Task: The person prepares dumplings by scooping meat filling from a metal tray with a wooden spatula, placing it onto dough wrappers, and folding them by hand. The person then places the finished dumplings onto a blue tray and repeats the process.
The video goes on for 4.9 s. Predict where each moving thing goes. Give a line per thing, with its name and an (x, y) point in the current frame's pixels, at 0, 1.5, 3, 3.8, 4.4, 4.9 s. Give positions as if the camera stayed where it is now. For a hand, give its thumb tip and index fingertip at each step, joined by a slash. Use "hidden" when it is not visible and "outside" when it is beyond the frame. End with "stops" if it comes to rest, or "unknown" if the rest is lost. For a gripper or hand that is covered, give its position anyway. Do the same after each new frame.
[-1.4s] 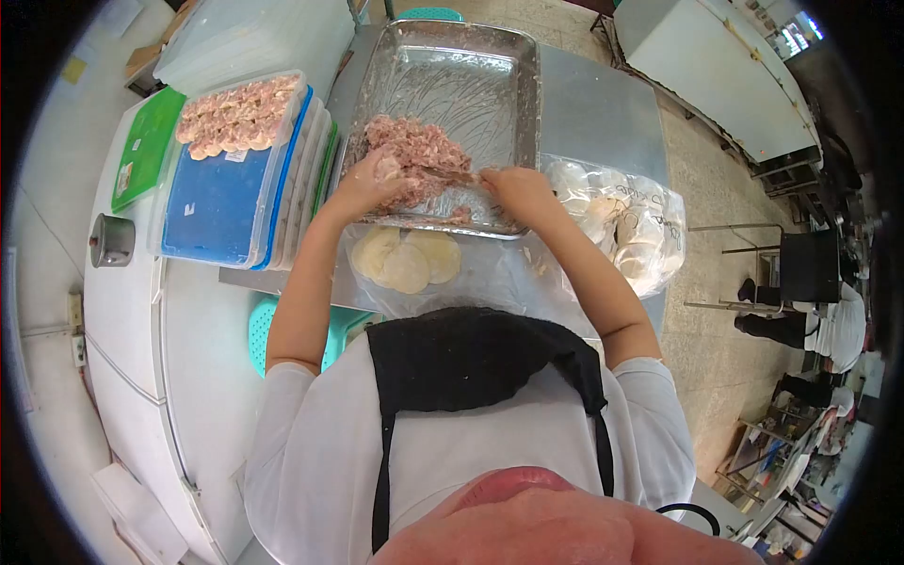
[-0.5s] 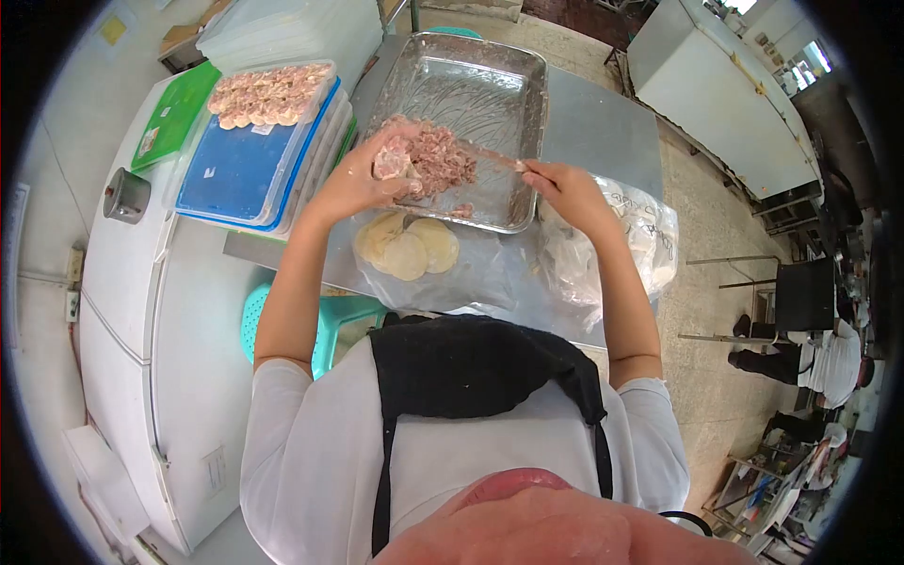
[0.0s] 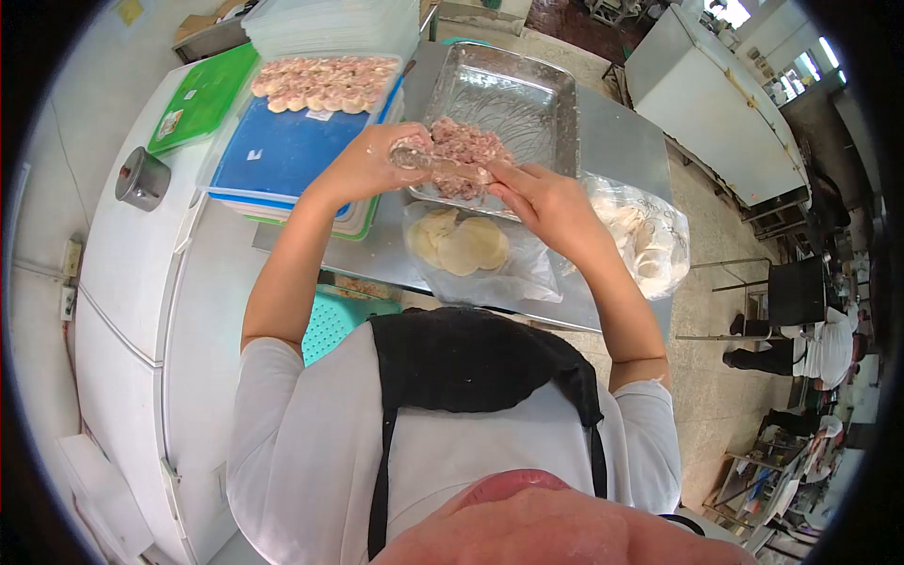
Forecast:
wooden spatula: (452, 168) (524, 201) (531, 207) (485, 153) (496, 157) (536, 158)
dumpling wrapper with meat filling: hidden (482, 232) (439, 191) (467, 130) (479, 138) (515, 141)
left hand: (429, 172)/(419, 150) (397, 155)/(414, 119) (411, 180)/(418, 175) (433, 112)/(464, 107) (438, 103)/(463, 110) (516, 159)/(523, 129)
right hand: (504, 183)/(501, 161) (544, 201)/(553, 204) (557, 208)/(561, 210) (500, 162)/(495, 166) (529, 175)/(528, 167) (569, 173)/(555, 172)

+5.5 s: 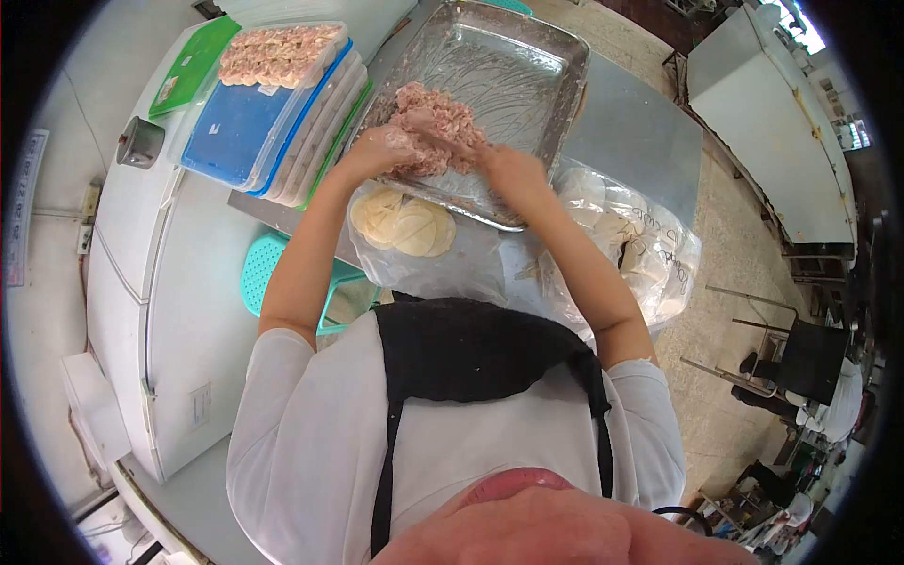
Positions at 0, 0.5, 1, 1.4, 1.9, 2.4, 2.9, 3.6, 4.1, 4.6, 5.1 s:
wooden spatula: (452, 145) (450, 150) (431, 148) (325, 150) (426, 197) (423, 207) (468, 176) (487, 148) (469, 194) (497, 192) (435, 145)
dumpling wrapper with meat filling: (401, 144) (409, 143) (377, 145) (296, 134) (205, 80) (216, 78) stops
dumpling wrapper with meat filling: hidden hidden hidden hidden hidden hidden hidden hidden (398, 212) (392, 204) (384, 163)
left hand: (415, 152)/(414, 129) (421, 163)/(431, 137) (400, 167)/(409, 111) (306, 162)/(309, 132) (208, 89)/(202, 71) (213, 84)/(210, 69) (211, 86)/(209, 60) (422, 245)/(428, 225) (411, 209)/(413, 200) (382, 182)/(393, 177) (369, 134)/(398, 137)
right hand: (486, 160)/(485, 152) (496, 164)/(490, 148) (481, 175)/(476, 149) (366, 181)/(374, 154) (423, 235)/(428, 220) (418, 248)/(424, 234) (495, 187)/(514, 197) (519, 170)/(524, 172) (504, 190)/(508, 192) (522, 193)/(537, 199) (443, 165)/(451, 165)

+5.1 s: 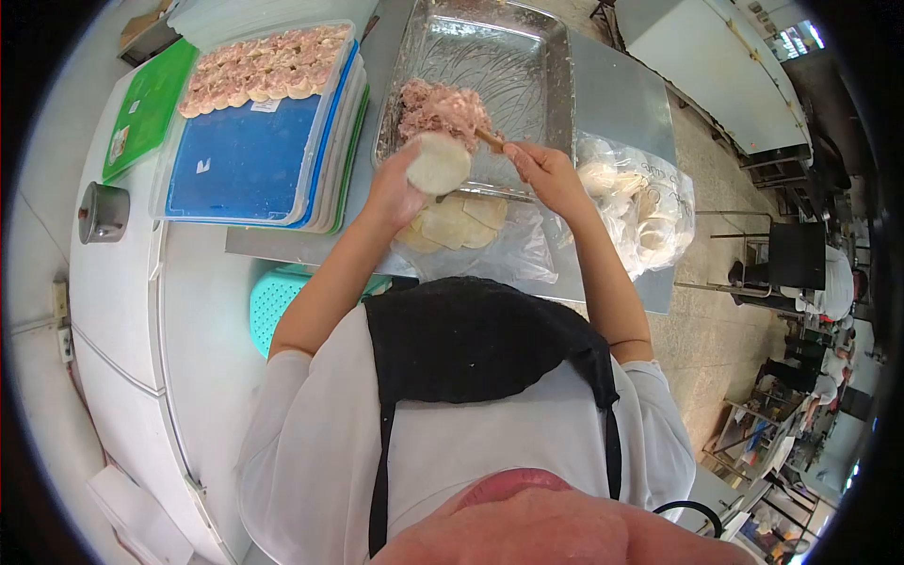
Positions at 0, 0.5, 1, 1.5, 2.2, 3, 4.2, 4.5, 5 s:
wooden spatula: (487, 137) (483, 141) (540, 138) (504, 136) (522, 138) (407, 152) (535, 180) (527, 172) (507, 181)
dumpling wrapper with meat filling: (438, 162) (430, 127) (461, 116) (455, 139) (457, 131) (359, 131) (310, 97) stops
left hand: (420, 134)/(444, 134) (380, 91)/(443, 88) (490, 118)/(471, 81) (486, 159)/(486, 140) (492, 154)/(493, 120) (387, 166)/(379, 120) (299, 110)/(305, 45) (283, 100)/(294, 38) (490, 203)/(493, 188)
right hand: (506, 155)/(503, 155) (522, 165)/(520, 155) (567, 142)/(552, 135) (538, 146)/(521, 137) (567, 154)/(553, 138) (460, 188)/(454, 158) (549, 218)/(540, 203) (558, 188)/(554, 191) (534, 184)/(539, 183)

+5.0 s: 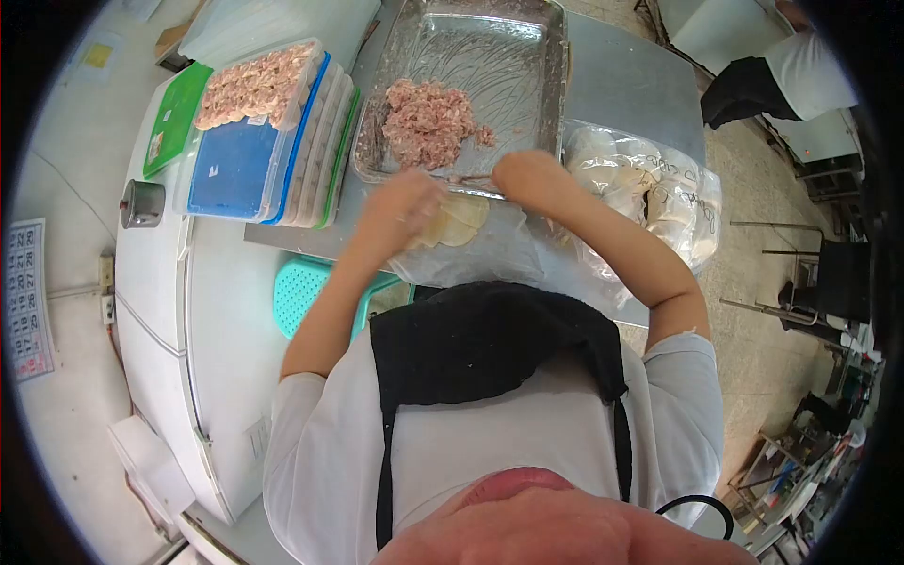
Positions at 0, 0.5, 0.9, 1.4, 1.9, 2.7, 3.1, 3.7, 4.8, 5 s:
wooden spatula: (473, 178) (478, 166) (463, 147) (461, 176) (421, 113) (463, 110) (447, 146) (484, 109) (269, 154) (240, 164)
dumpling wrapper with meat filling: hidden (429, 220) (378, 204) (347, 159) (408, 111) (390, 115) (411, 146) (382, 130) (253, 155) (234, 157)
left hand: (433, 202)/(437, 186) (447, 212)/(442, 205) (356, 183)/(371, 176) (319, 150)/(334, 134) (357, 95)/(391, 79) (376, 101)/(391, 85) (427, 159)/(432, 132) (401, 143)/(397, 100) (260, 177)/(258, 142) (239, 192)/(240, 156)
right hand: (502, 180)/(512, 179) (510, 156)/(517, 157) (484, 147)/(506, 148) (480, 167)/(499, 168) (445, 139)/(449, 139) (500, 122)/(496, 117) (490, 148)/(478, 140) (520, 118)/(515, 110) (308, 168)/(314, 138) (270, 179)/(271, 150)

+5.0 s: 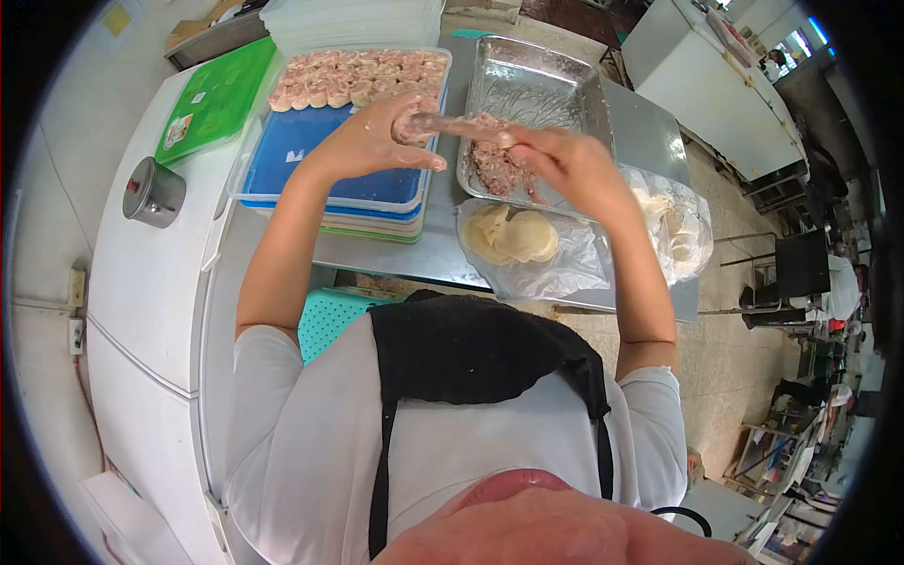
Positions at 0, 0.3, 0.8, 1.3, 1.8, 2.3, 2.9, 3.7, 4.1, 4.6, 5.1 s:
wooden spatula: (463, 129) (407, 145) (537, 170) (546, 175) (567, 171) (566, 200) (575, 201) (586, 177) (579, 190) (541, 166) (544, 154)
dumpling wrapper with meat filling: (412, 126) (371, 128) (365, 109) (402, 110) stops
dumpling wrapper with meat filling: hidden hidden hidden hidden hidden (523, 234) (508, 202) (491, 214) (495, 208) (501, 174) (504, 146)
left hand: (436, 161)/(433, 125) (391, 158)/(396, 118) (369, 123)/(365, 73) (405, 118)/(406, 62) (548, 204)/(552, 187) (529, 243)/(527, 233) (492, 181)/(496, 175) (496, 207)/(501, 203) (496, 196)/(502, 190) (483, 158)/(489, 148) (469, 112)/(505, 114)
right hand: (523, 152)/(516, 128) (462, 169)/(455, 148) (549, 188)/(544, 176) (578, 187)/(570, 193) (587, 179)/(589, 179) (591, 201)/(592, 201) (599, 203)/(598, 204) (608, 186)/(610, 188) (601, 191)/(607, 194) (565, 177)/(558, 189) (578, 170)/(574, 160)

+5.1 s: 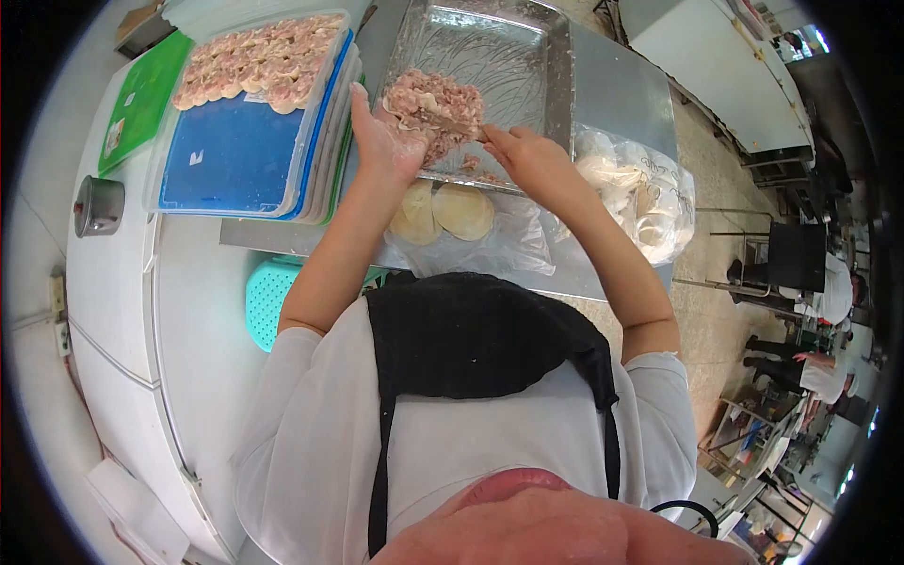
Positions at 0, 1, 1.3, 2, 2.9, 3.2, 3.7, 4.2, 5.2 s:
wooden spatula: (452, 124) (512, 116) (481, 134) (503, 119) (374, 109) (472, 148) (491, 168) (519, 125) (512, 125)
dumpling wrapper with meat filling: (407, 116) (438, 118) (437, 132) (437, 125) (248, 126) (211, 117) (264, 101) (262, 105) hidden
left hand: (355, 84)/(413, 76) (461, 134)/(452, 108) (462, 147)/(447, 111) (463, 138)/(460, 99) (264, 150)/(249, 108) (217, 126)/(201, 88) (265, 97)/(249, 49) (247, 104)/(246, 68) (470, 228)/(467, 205)
right hand: (498, 142)/(496, 129) (558, 132)/(538, 115) (528, 139)/(510, 125) (557, 135)/(538, 116) (430, 148)/(431, 110) (488, 194)/(488, 174) (506, 205)/(498, 198) (549, 125)/(566, 126) (542, 135)/(544, 137)

